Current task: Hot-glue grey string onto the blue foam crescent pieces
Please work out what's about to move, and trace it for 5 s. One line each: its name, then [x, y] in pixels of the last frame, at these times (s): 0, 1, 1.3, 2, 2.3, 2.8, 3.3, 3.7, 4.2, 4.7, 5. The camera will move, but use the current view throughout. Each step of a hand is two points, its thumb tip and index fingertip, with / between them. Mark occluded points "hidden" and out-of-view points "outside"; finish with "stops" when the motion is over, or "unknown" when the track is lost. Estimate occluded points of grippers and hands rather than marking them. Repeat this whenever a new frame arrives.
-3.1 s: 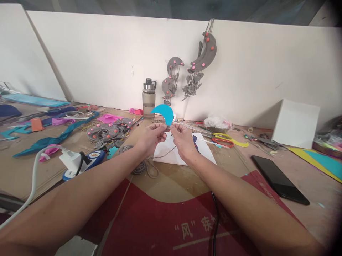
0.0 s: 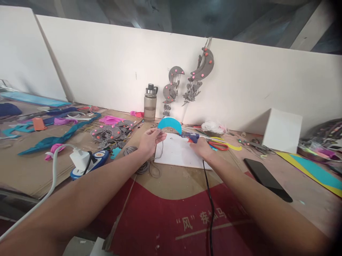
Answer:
blue foam crescent: [170, 122] [171, 128] [171, 128] [171, 127] [170, 126] [171, 120] [175, 119] [175, 116] [179, 119] [181, 119] [162, 122]
blue hot glue gun: hidden [180, 138] [180, 138] [180, 138] [181, 138] [184, 138] [190, 142] stops
left hand: [162, 128]/[160, 131] [164, 134]/[162, 135] [165, 134]/[162, 136] [163, 133]/[162, 135] [162, 131]/[161, 133] [161, 127]/[161, 128] [164, 126]/[163, 125] [164, 126]/[165, 128] [168, 128]/[167, 131] [167, 129]/[167, 131] [170, 132]/[168, 133]

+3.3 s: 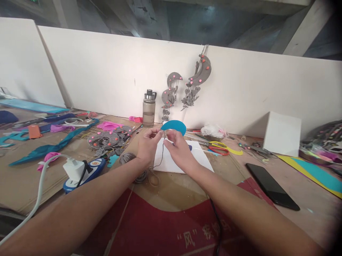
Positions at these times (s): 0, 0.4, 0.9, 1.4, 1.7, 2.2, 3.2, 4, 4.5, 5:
blue foam crescent: [174, 125] [174, 123] [179, 125] [180, 125] [161, 129] [162, 119] [160, 118] [155, 117] [156, 119] [161, 122]
blue hot glue gun: [190, 147] [190, 147] [190, 147] [190, 147] [190, 147] [190, 147] [190, 147] [183, 148] [192, 139] [185, 142]
grey string: [162, 152] [163, 158] [165, 156] [166, 156] [167, 157] [167, 156] [166, 158] [158, 156] [155, 155] [155, 157]
left hand: [163, 132]/[162, 132] [164, 132]/[164, 134] [167, 135]/[166, 137] [167, 135]/[167, 138] [169, 138]/[168, 140] [169, 135]/[168, 137] [166, 133]/[164, 136] [162, 131]/[161, 133] [162, 134]/[162, 135] [166, 138]/[164, 140]
right hand: [166, 139]/[168, 135] [167, 132]/[166, 135] [172, 133]/[169, 135] [170, 134]/[172, 135] [169, 136]/[168, 134] [172, 132]/[171, 134] [170, 136]/[168, 140] [184, 149]/[189, 151] [190, 148]/[192, 145] [181, 150]/[181, 147]

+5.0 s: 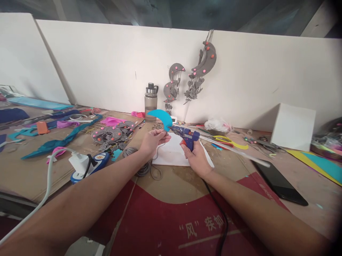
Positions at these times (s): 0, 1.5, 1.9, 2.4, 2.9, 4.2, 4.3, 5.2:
blue foam crescent: [162, 116] [158, 113] [159, 114] [161, 111] [161, 114] [176, 122] [177, 123] [184, 124]
blue hot glue gun: [188, 136] [189, 136] [189, 140] [196, 145] stops
grey string: [158, 151] [158, 149] [163, 150] [164, 150] [171, 155] stops
right hand: [183, 144]/[183, 141] [185, 144]/[186, 140] [190, 144]/[195, 148] [167, 128]/[171, 127] [173, 129]/[172, 131] [172, 130]/[171, 133] [172, 131]/[170, 133] [175, 131]/[174, 134]

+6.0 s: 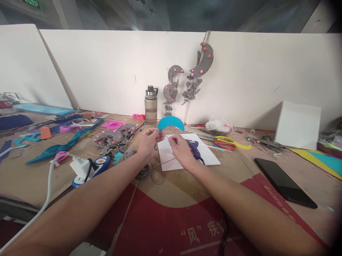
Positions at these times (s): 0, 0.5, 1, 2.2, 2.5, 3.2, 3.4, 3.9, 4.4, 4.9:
blue foam crescent: [172, 122] [170, 117] [172, 120] [173, 123] [173, 124] [170, 121] [168, 118] [175, 120] [177, 122] [181, 122]
blue hot glue gun: [193, 148] [178, 140] hidden [181, 137] [181, 137] [184, 136] [185, 137] [173, 141] stops
grey string: [169, 160] [164, 151] [166, 152] [163, 153] [163, 153] [163, 152] [162, 150] [164, 150] [168, 154] [170, 156]
left hand: [162, 129]/[159, 132] [159, 127]/[158, 129] [161, 128]/[160, 131] [164, 131]/[162, 133] [164, 132]/[163, 133] [160, 129]/[159, 131] [158, 127]/[157, 129] [163, 128]/[162, 128] [164, 126]/[163, 126] [169, 129]/[167, 131]
right hand: [170, 139]/[169, 141] [176, 138]/[177, 144] unknown

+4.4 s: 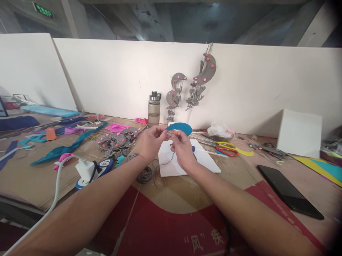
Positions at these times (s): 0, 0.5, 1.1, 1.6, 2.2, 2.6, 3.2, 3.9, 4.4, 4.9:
blue foam crescent: [180, 127] [184, 128] [187, 129] [166, 133] [163, 123] [166, 121] [152, 119] [157, 121] stops
blue hot glue gun: [193, 149] [193, 149] [193, 149] hidden hidden hidden hidden [190, 137] [183, 138] [181, 139]
grey string: [171, 159] [173, 160] [172, 161] [171, 161] [171, 159] [172, 159] [169, 162] [167, 150] stops
white paper sheet: [185, 158] [185, 158] [185, 158] [185, 158] [185, 158] [185, 158] [185, 158] [176, 153] stops
left hand: [168, 131]/[167, 130] [172, 134]/[170, 135] [172, 134]/[170, 136] [174, 138]/[170, 138] [175, 136]/[170, 137] [175, 136]/[172, 138] [163, 131]/[161, 133] [167, 133]/[164, 137] stops

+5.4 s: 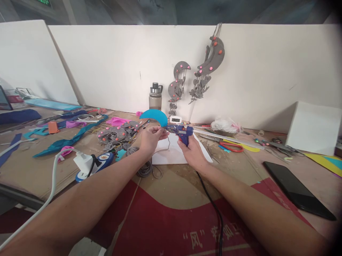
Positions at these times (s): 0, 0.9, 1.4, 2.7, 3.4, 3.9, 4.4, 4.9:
blue foam crescent: [156, 115] [159, 113] [175, 124] [171, 118] [178, 127] [189, 126] [189, 125] [180, 119]
blue hot glue gun: [183, 133] [188, 136] [195, 142] stops
grey string: [169, 144] [170, 145] [169, 147] [176, 152] [175, 152] [175, 153] [175, 155] [170, 144]
left hand: [165, 128]/[163, 130] [168, 127]/[166, 129] [171, 132]/[170, 131] [177, 134]/[176, 135] [182, 138]/[177, 136] [179, 136]/[175, 137] [179, 135]/[177, 137] [170, 128]/[169, 131]
right hand: [180, 141]/[179, 133] [188, 142]/[192, 144] [172, 137]/[178, 133] [181, 133]/[180, 135] [180, 134]/[178, 137] [180, 135]/[180, 136] [180, 136]/[179, 138] [175, 141]/[174, 147]

